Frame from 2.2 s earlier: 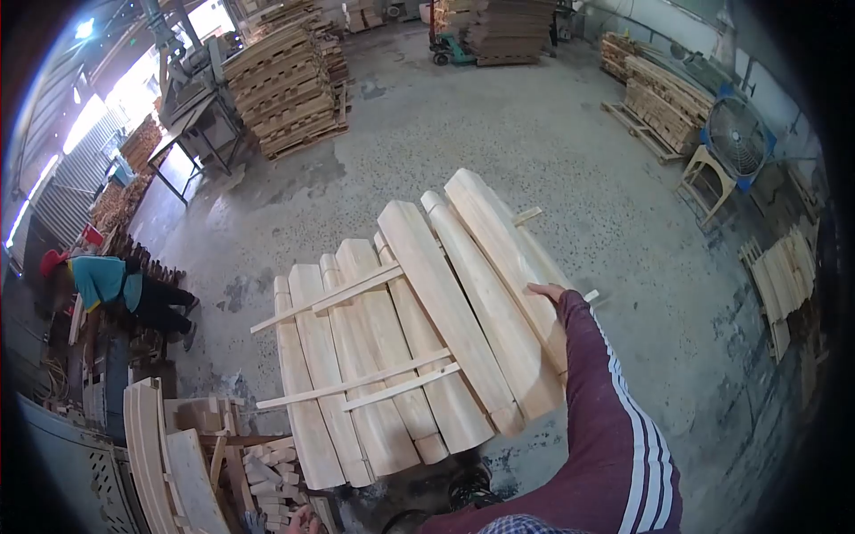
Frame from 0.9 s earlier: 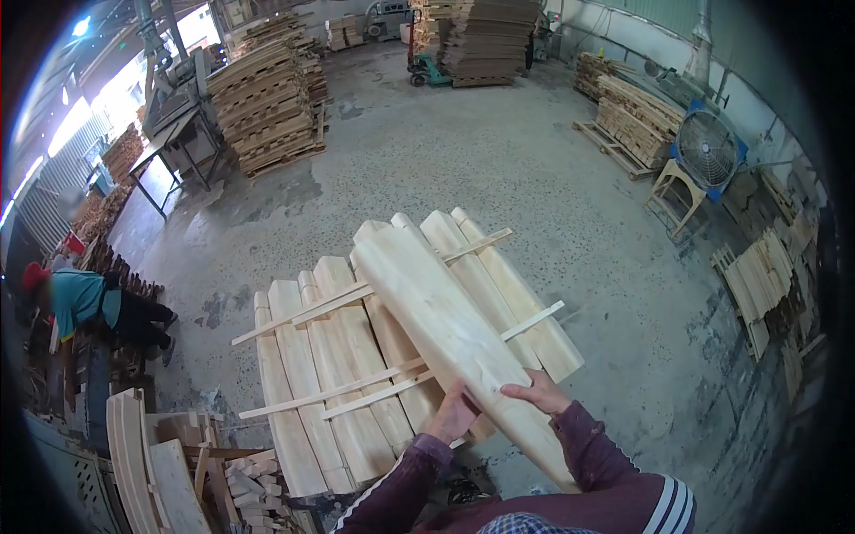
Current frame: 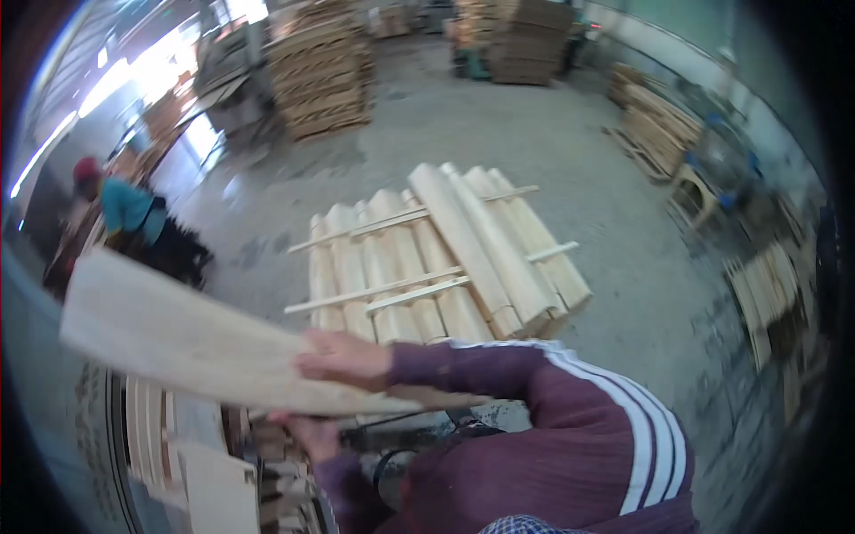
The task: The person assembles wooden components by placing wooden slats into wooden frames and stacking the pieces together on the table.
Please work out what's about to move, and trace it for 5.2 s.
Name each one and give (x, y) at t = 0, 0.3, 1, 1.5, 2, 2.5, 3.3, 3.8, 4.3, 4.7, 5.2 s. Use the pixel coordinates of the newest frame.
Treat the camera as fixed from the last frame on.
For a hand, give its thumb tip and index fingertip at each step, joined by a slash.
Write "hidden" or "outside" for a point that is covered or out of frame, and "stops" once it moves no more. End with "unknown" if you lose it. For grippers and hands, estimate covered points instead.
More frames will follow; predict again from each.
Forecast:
curved wooden slats: (240, 347) (147, 403) (316, 278) (306, 340) (283, 375) (166, 517) hidden hidden outside outside outside
left hand: (274, 408)/(285, 370) (250, 468)/(192, 435) (262, 452)/(265, 413) (205, 470)/(189, 389) unknown
right hand: (297, 367)/(300, 352) (233, 374)/(189, 386) (301, 361)/(259, 382) (467, 234)/(402, 240) (402, 239)/(361, 249) (241, 483)/(216, 447) outside outside outside outside outside

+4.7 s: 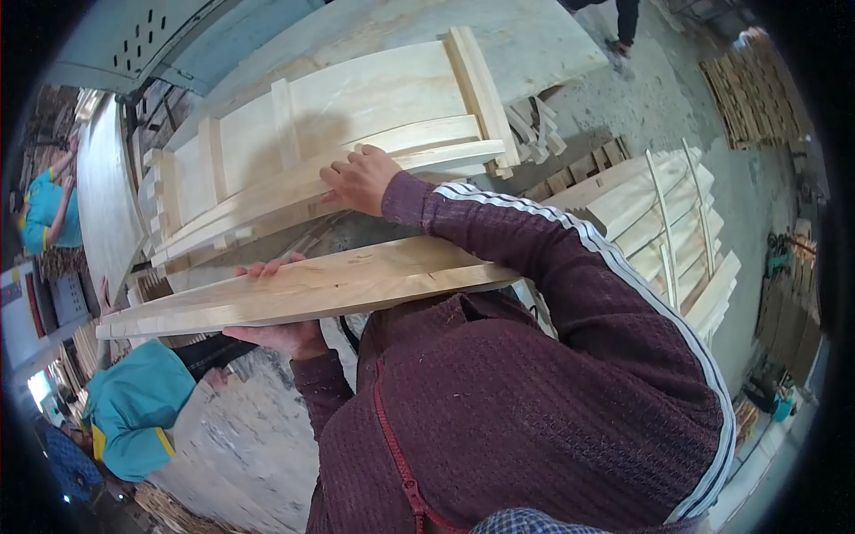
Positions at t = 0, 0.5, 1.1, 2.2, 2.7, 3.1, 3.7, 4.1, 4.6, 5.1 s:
curved wooden slats: (314, 287) (251, 228) (303, 127) (263, 187) (367, 172) (462, 213) (479, 192) stops
curved wooden slats: (708, 296) (708, 296) (708, 296) (708, 296) (708, 296) (708, 296) (713, 304) (691, 302) (660, 199) (359, 74)
left hand: (223, 333)/(238, 269) (141, 320)/(144, 244) (345, 191)/(342, 169) (343, 204)/(329, 191) (342, 204)/(326, 180) (529, 217)/(525, 187) (617, 301)/(619, 283) (665, 313)/(662, 294) (632, 262)/(623, 240) (155, 188)/(148, 159)
right hand: (328, 200)/(340, 180) (313, 259)/(304, 200) (344, 116)/(363, 94) (358, 136)/(361, 112) (541, 246)/(563, 219) (673, 342)/(691, 345) (695, 318)/(714, 315) (703, 316)/(705, 304) (716, 257)/(749, 251) (457, 64)/(433, 47)

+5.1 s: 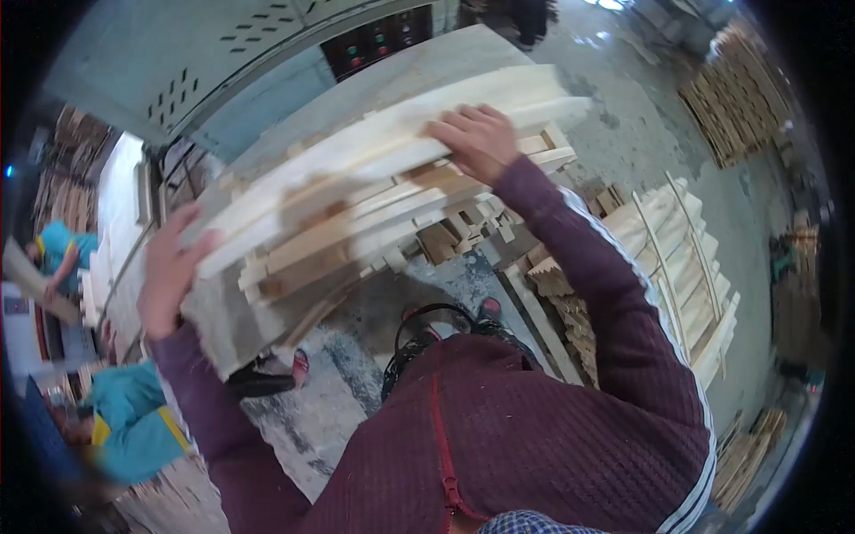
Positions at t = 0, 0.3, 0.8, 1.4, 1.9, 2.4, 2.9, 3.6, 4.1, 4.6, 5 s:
curved wooden slats: (387, 224) (387, 224) (387, 224) (405, 210) (403, 190) (428, 108) (442, 62) stops
wooden frame with crossbars: (387, 207) (387, 207) (387, 207) (394, 175) (396, 162) (420, 96) (431, 65) stops
curved wooden slats: (374, 154) (329, 119) (376, 130) (381, 130) (384, 122) (403, 67) (420, 31) stops
wooden frame with crossbars: hidden hidden hidden (198, 160) (198, 160) (198, 160) (198, 160) (306, 249) (277, 241) stops
curved wooden slats: (702, 364) (702, 364) (702, 364) (702, 364) (702, 364) (702, 364) (702, 364) (702, 364) (704, 365) (700, 382) (703, 341)
left hand: (208, 235)/(200, 209) (163, 191)/(148, 185) (226, 179)/(211, 180) (231, 226)/(237, 222) (231, 242)/(243, 236) (312, 137)/(318, 137) (308, 160)/(286, 143) (360, 207)/(350, 172) (542, 329)/(546, 303) (661, 368)/(661, 353) (747, 317)/(736, 313)
right hand: (452, 144)/(432, 132) (375, 118)/(368, 101) (392, 121)/(389, 105) (572, 165)/(552, 151) (505, 138)/(509, 154) (518, 51)/(501, 59) (488, 132)/(498, 120) (612, 365)/(634, 358) (680, 395)/(704, 385) (712, 402)/(705, 393) (720, 378)/(710, 363)

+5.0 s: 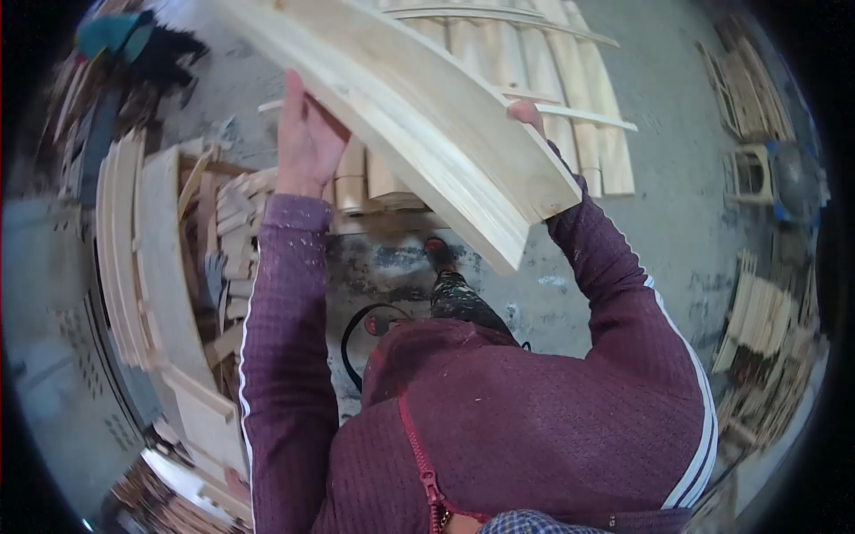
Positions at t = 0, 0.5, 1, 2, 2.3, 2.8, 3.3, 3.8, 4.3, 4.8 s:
curved wooden slats: (414, 113) (152, 419) (202, 489) (215, 460) (214, 451) stops
thin wooden spacer strips: (568, 113) (568, 113) (568, 113) (568, 113) (568, 113) (416, 76) (410, 33) outside (381, 12) (127, 239)
left hand: (289, 72)/(332, 60) (148, 402)/(149, 389) (199, 487)/(202, 479) (209, 479)/(208, 486) (166, 428)/(158, 428) (280, 218)/(276, 198) (305, 142)/(302, 125) (302, 155)/(299, 143) (277, 159)/(272, 151) (214, 170)/(230, 171)
right hand: (498, 108)/(461, 113) (197, 409)/(149, 400) (203, 469)/(194, 467) (221, 446)/(212, 445) (204, 374)/(182, 362) (474, 108)/(469, 97) (427, 83)/(417, 76) (464, 6)/(462, 4) (446, 28)/(437, 13) (250, 190)/(220, 169)

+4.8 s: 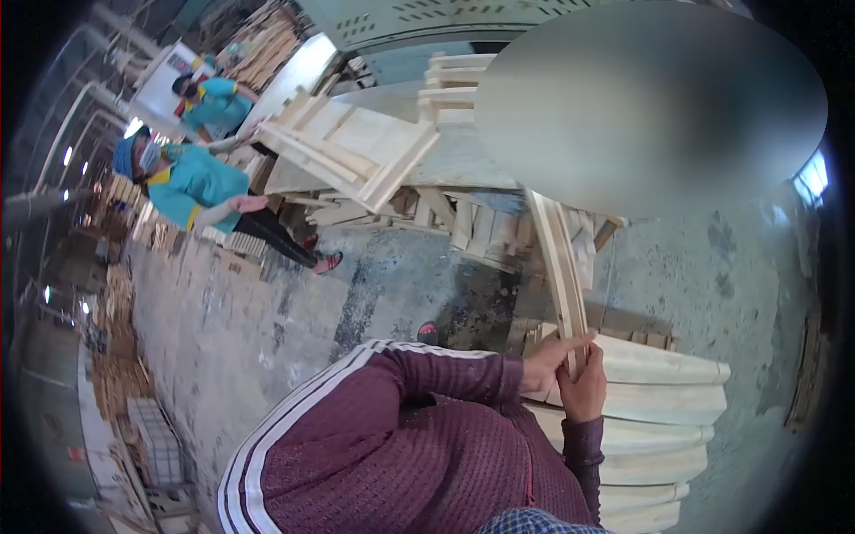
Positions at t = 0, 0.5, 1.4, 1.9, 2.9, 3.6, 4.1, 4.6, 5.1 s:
thin wooden spacer strips: (558, 274) (327, 204) (256, 133) hidden hidden hidden hidden hidden hidden
curved wooden slats: (655, 360) (655, 360) (655, 360) (617, 359) (623, 361) (457, 84) (305, 113) (317, 119) (333, 127)
left hand: (593, 338)/(587, 339) (343, 191)/(353, 194) (277, 152)/(298, 147) (562, 344)/(583, 319) (676, 346)/(671, 356) (414, 68)/(440, 60) (300, 99)/(304, 100) (304, 109)/(302, 108) (287, 150)/(293, 148)
right hand: (556, 371)/(592, 337) (455, 318)/(469, 274) (490, 353)/(510, 369) (556, 370)/(548, 368) (600, 398)/(598, 380) (508, 235)/(535, 221) (329, 129)/(341, 120) (328, 135)/(334, 126) (351, 142)/(358, 129)

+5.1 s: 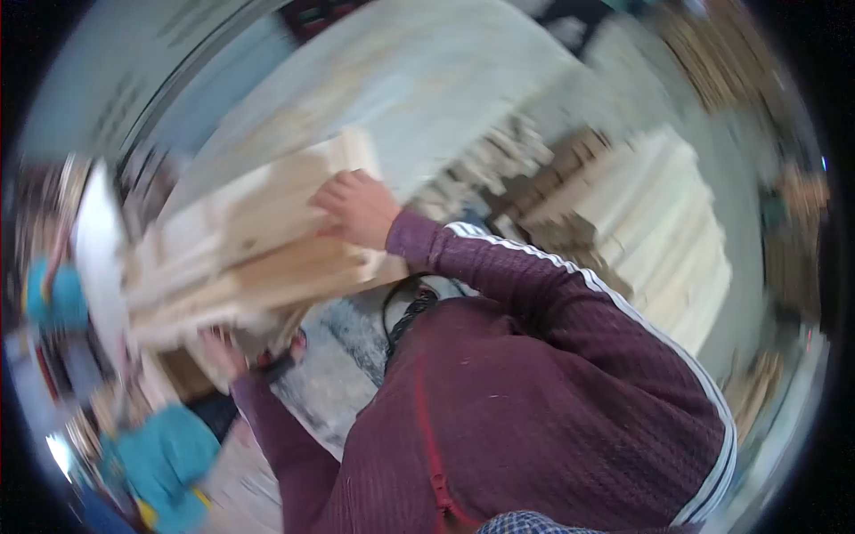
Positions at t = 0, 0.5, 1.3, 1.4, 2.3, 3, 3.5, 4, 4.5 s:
curved wooden slats: (254, 240) (295, 230) stops
curved wooden slats: hidden (635, 182) (638, 180) (642, 177) (701, 124) (299, 67) (200, 125) (286, 94) (297, 103)
left hand: (204, 329)/(202, 318) (375, 174)/(343, 161) (596, 195)/(593, 178) (598, 197)/(593, 180) (707, 149)/(665, 78) (210, 193)/(204, 147) (134, 220)/(139, 188) (120, 231)/(130, 219) (153, 175)/(171, 172)
right hand: (327, 231)/(317, 204) (611, 200)/(636, 205) (623, 186)/(636, 202) (631, 186)/(641, 201) (708, 140)/(718, 122) (416, 103)/(420, 102) (236, 131)/(229, 129) (355, 74)/(345, 57) (389, 78)/(387, 55)

